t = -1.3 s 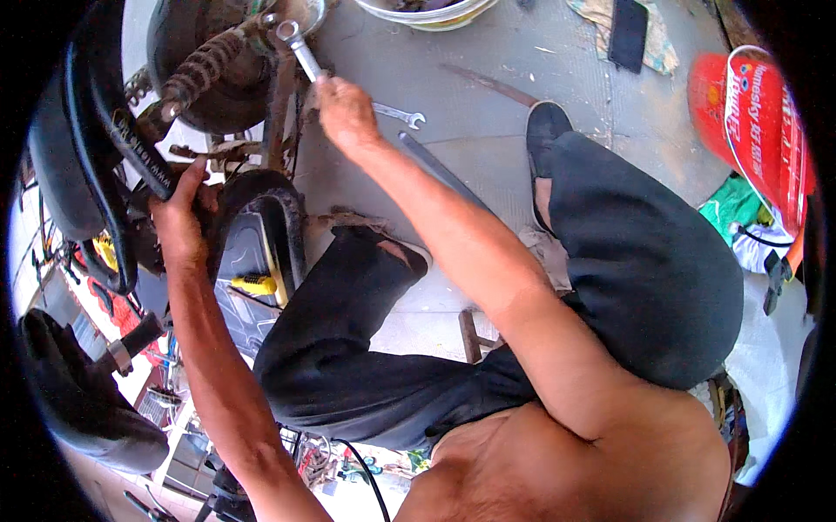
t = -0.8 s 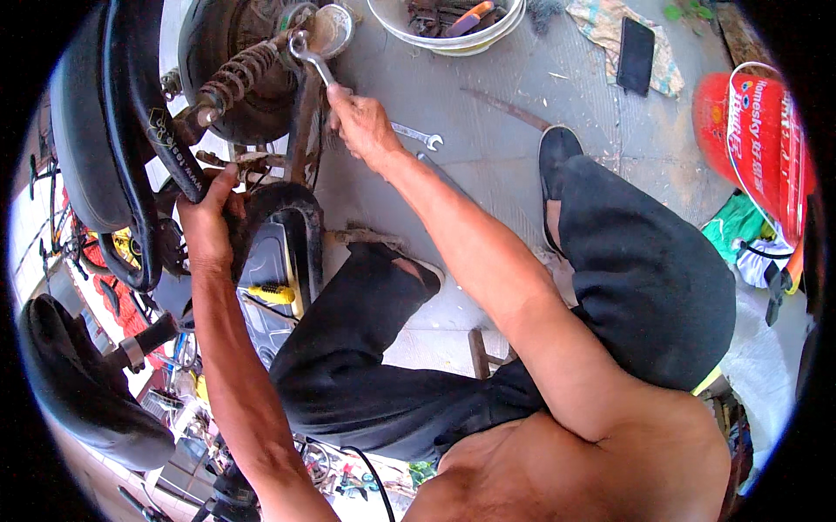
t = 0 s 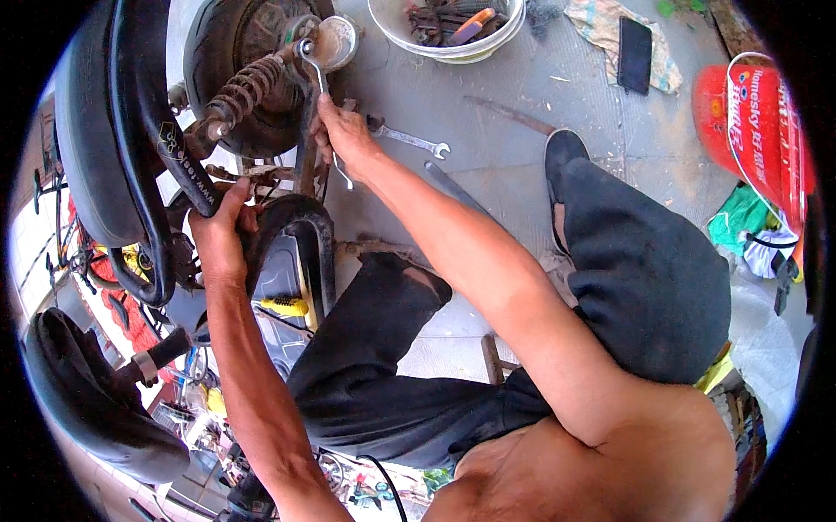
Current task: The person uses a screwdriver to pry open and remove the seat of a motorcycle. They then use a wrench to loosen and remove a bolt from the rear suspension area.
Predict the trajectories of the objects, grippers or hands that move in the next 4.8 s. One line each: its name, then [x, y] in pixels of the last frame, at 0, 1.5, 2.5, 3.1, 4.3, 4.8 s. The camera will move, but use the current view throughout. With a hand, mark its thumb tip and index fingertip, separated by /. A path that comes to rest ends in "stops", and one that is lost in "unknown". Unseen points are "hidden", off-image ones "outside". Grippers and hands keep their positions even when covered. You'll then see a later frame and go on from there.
silver offset ring wrench: [328, 115] [338, 114] [306, 132] [359, 114] [335, 109] [315, 135]
right hand: [326, 96]/[316, 133] [330, 95]/[328, 132] [307, 92]/[287, 136] [352, 100]/[341, 135] [323, 83]/[319, 76] [312, 80]/[302, 99]

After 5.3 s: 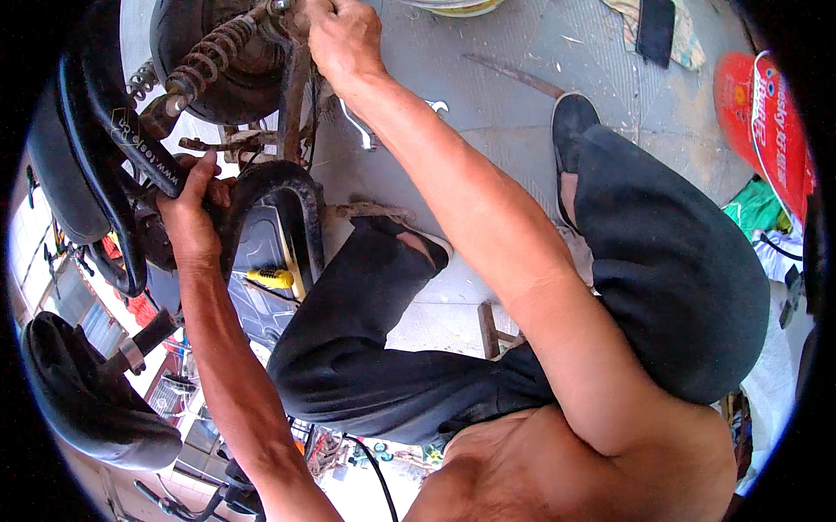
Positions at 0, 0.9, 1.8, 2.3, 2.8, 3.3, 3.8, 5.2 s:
silver offset ring wrench: [329, 63] [325, 73] [278, 95] [326, 60] [282, 93] [334, 69] [353, 38] [348, 44]
right hand: outside/[312, 13] [307, 35]/[299, 45] [283, 31]/[267, 52] [312, 34]/[306, 50] [286, 34]/[272, 54] [312, 32]/[310, 48] [324, 25]/[324, 32] [319, 22]/[326, 40]

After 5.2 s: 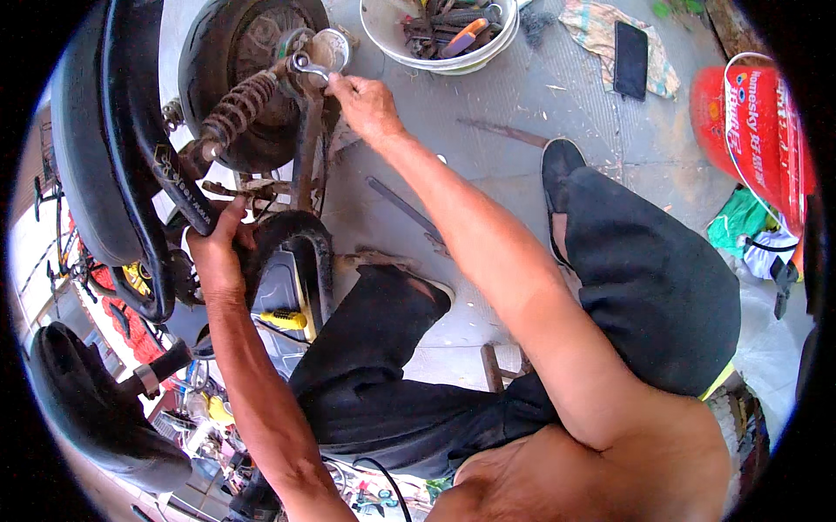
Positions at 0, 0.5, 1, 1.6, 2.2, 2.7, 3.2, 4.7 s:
silver offset ring wrench: [358, 102] [349, 109] [333, 127] [348, 113] [375, 99] [366, 110] [378, 98] [366, 87]
left hand: [236, 197]/[237, 209] [242, 197]/[244, 209] [242, 196]/[246, 211] [249, 171]/[243, 186] [240, 186]/[245, 204] [244, 183]/[244, 196] [245, 178]/[239, 189] [239, 199]/[239, 207]
right hand: [332, 80]/[337, 97] [334, 79]/[343, 91] [323, 81]/[324, 106] [337, 61]/[333, 82] [321, 61]/[339, 88] [328, 79]/[338, 99] [334, 65]/[355, 97] [342, 81]/[355, 78]

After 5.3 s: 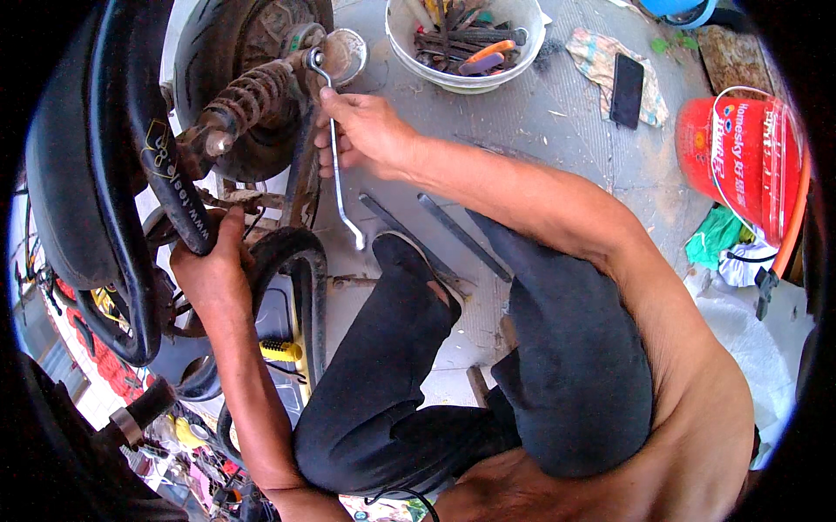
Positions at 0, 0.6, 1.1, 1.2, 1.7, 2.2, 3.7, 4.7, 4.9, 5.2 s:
silver offset ring wrench: [334, 146] [375, 129] [364, 126] [366, 126] [373, 99] [369, 121] [358, 127] [318, 154] [351, 149] [369, 125]
right hand: [323, 94]/[321, 126] [353, 76]/[354, 111] [338, 76]/[360, 120] [336, 80]/[353, 122] [338, 86]/[364, 97] [337, 81]/[352, 116] [346, 85]/[332, 110] [328, 82]/[309, 116] [344, 71]/[327, 106] [354, 71]/[348, 102]

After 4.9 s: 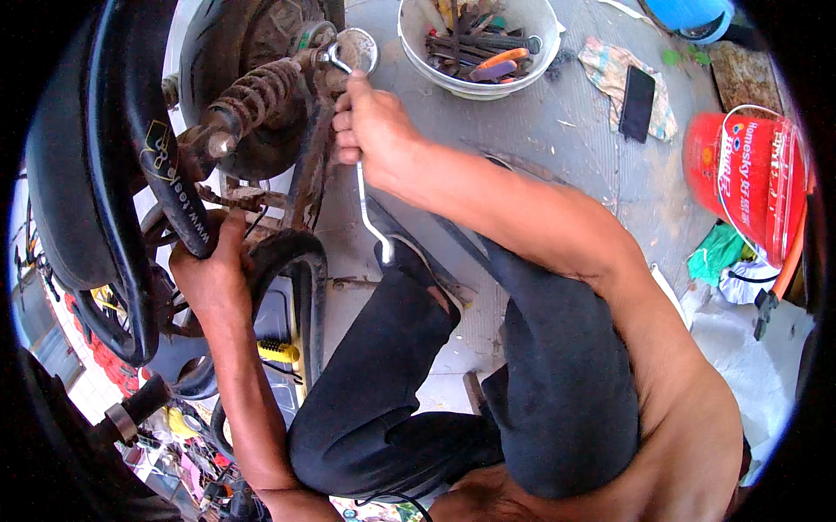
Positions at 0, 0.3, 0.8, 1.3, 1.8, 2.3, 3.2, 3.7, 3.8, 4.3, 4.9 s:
silver offset ring wrench: [359, 150] [379, 126] [361, 118] [327, 151] [378, 130] [363, 118] [352, 151] [385, 123] [382, 124] [357, 116] [330, 154]
right hand: [356, 71]/[337, 105] [366, 71]/[359, 102] [351, 81]/[348, 108] [339, 79]/[320, 114] [368, 65]/[358, 102] [351, 81]/[351, 107] [351, 70]/[338, 102] [365, 71]/[368, 102] [362, 78]/[366, 107] [349, 81]/[345, 115] [338, 75]/[326, 107]

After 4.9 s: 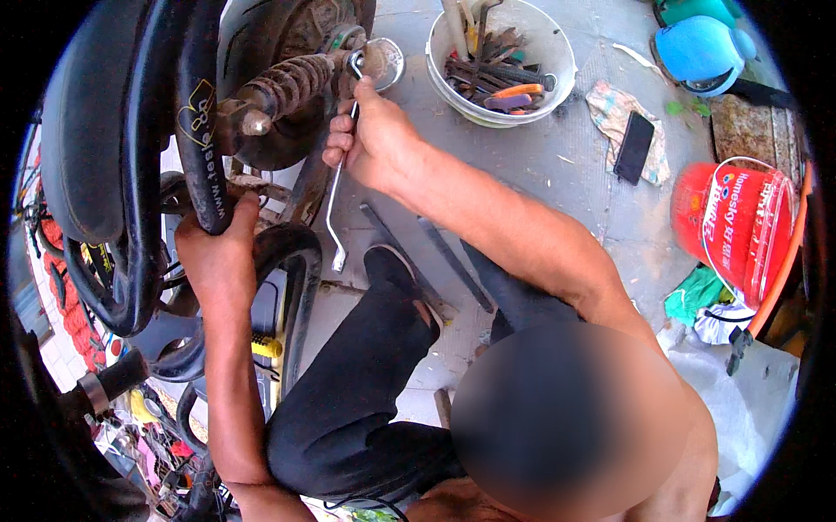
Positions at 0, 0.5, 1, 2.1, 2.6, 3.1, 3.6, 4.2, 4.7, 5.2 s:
silver offset ring wrench: [342, 157] [406, 127] [387, 117] [342, 157] [416, 116] [403, 117] [401, 103] [345, 156] [406, 128] [406, 100]
right hand: [362, 81]/[346, 110] [404, 64]/[394, 102] [380, 88]/[383, 116] [363, 81]/[345, 111] [415, 52]/[402, 88] [381, 88]/[388, 111] [380, 86]/[389, 105] [364, 81]/[345, 114] [398, 71]/[392, 108] [382, 87]/[387, 95]

